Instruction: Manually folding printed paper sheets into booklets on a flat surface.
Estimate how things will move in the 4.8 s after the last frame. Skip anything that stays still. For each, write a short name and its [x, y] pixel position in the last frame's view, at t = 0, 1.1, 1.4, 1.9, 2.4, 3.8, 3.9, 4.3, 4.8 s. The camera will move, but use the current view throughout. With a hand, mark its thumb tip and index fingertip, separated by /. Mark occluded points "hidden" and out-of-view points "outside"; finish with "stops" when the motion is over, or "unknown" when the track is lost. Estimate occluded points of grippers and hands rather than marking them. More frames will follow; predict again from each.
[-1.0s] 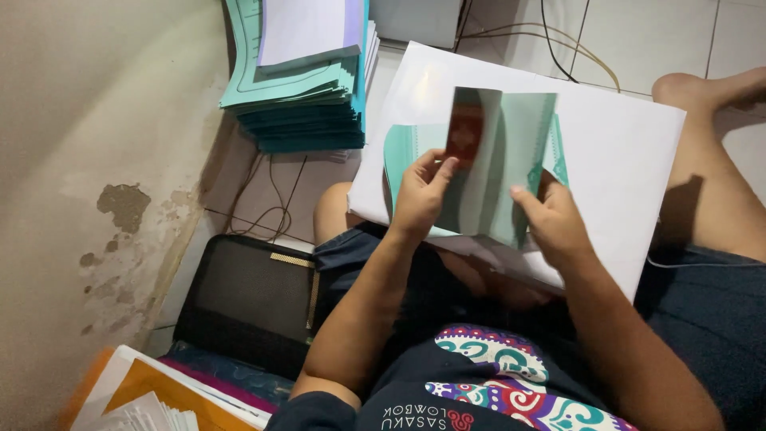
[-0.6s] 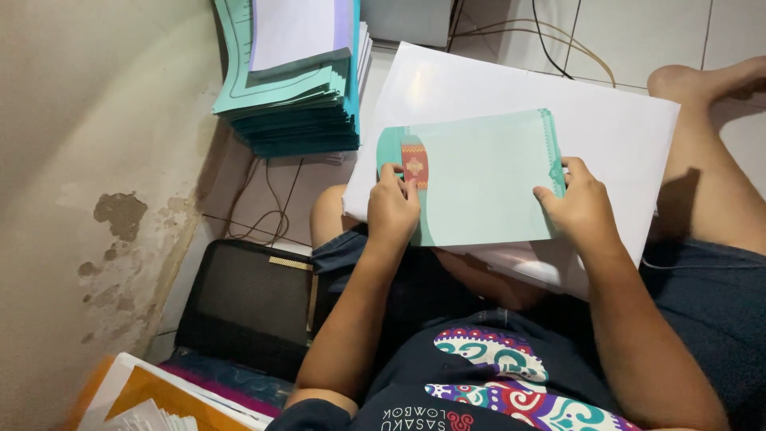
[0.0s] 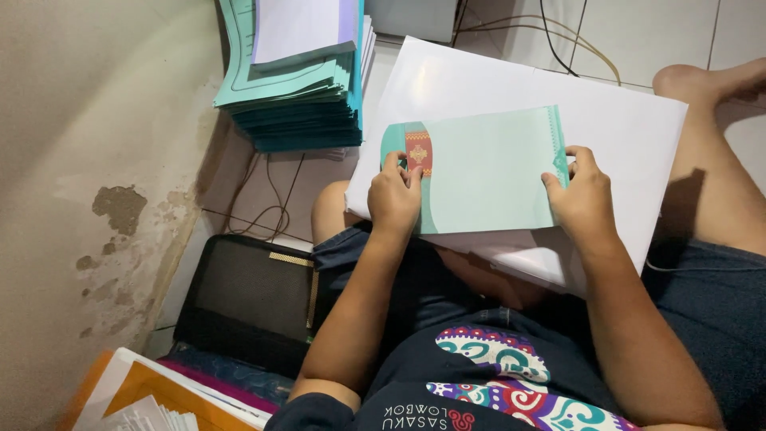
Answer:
bundle of mint green printed sheets: [474, 174] [478, 171] [478, 171] [478, 171] [478, 171] [457, 179] [474, 174] [542, 157] [545, 163]
left hand: [419, 170]/[404, 160] [453, 162]/[458, 144] [443, 146]/[426, 137] [471, 186]/[439, 143] [451, 149]/[419, 122] [384, 160]/[366, 129] [397, 156]/[381, 121] [430, 179]/[419, 131] [444, 165]/[428, 136]
right hand: [546, 178]/[567, 155] [475, 176]/[477, 140] [472, 179]/[474, 143] [475, 178]/[478, 142] [483, 191]/[483, 154] [519, 162]/[546, 141] [540, 152]/[553, 133] [615, 186]/[639, 164] [547, 171]/[583, 101]

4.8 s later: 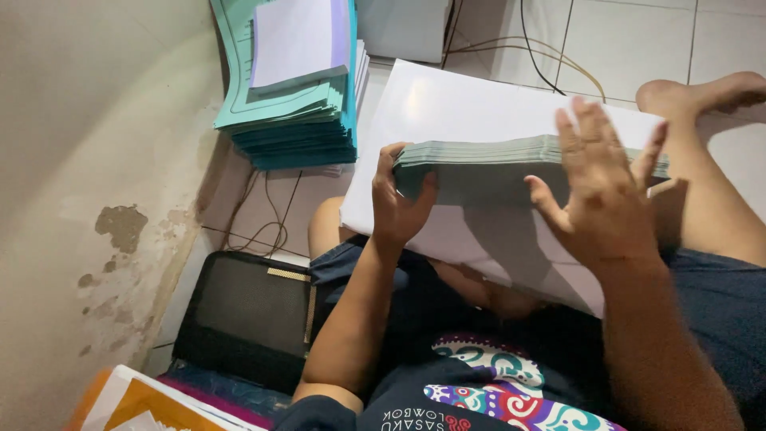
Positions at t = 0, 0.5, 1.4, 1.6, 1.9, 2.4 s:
bundle of mint green printed sheets: [527, 171] [529, 175] [458, 173] [433, 171] [396, 152] [285, 64]
left hand: [433, 176]/[416, 148] [435, 183]/[421, 151] [388, 219]/[391, 199] [359, 202]/[360, 175] [337, 162]/[323, 170] [265, 50]/[237, 35]
right hand: [532, 179]/[561, 111] [599, 186]/[615, 173] [523, 189]/[534, 159] [517, 210]/[510, 175] [472, 194]/[478, 158] [340, 41]/[337, 31]

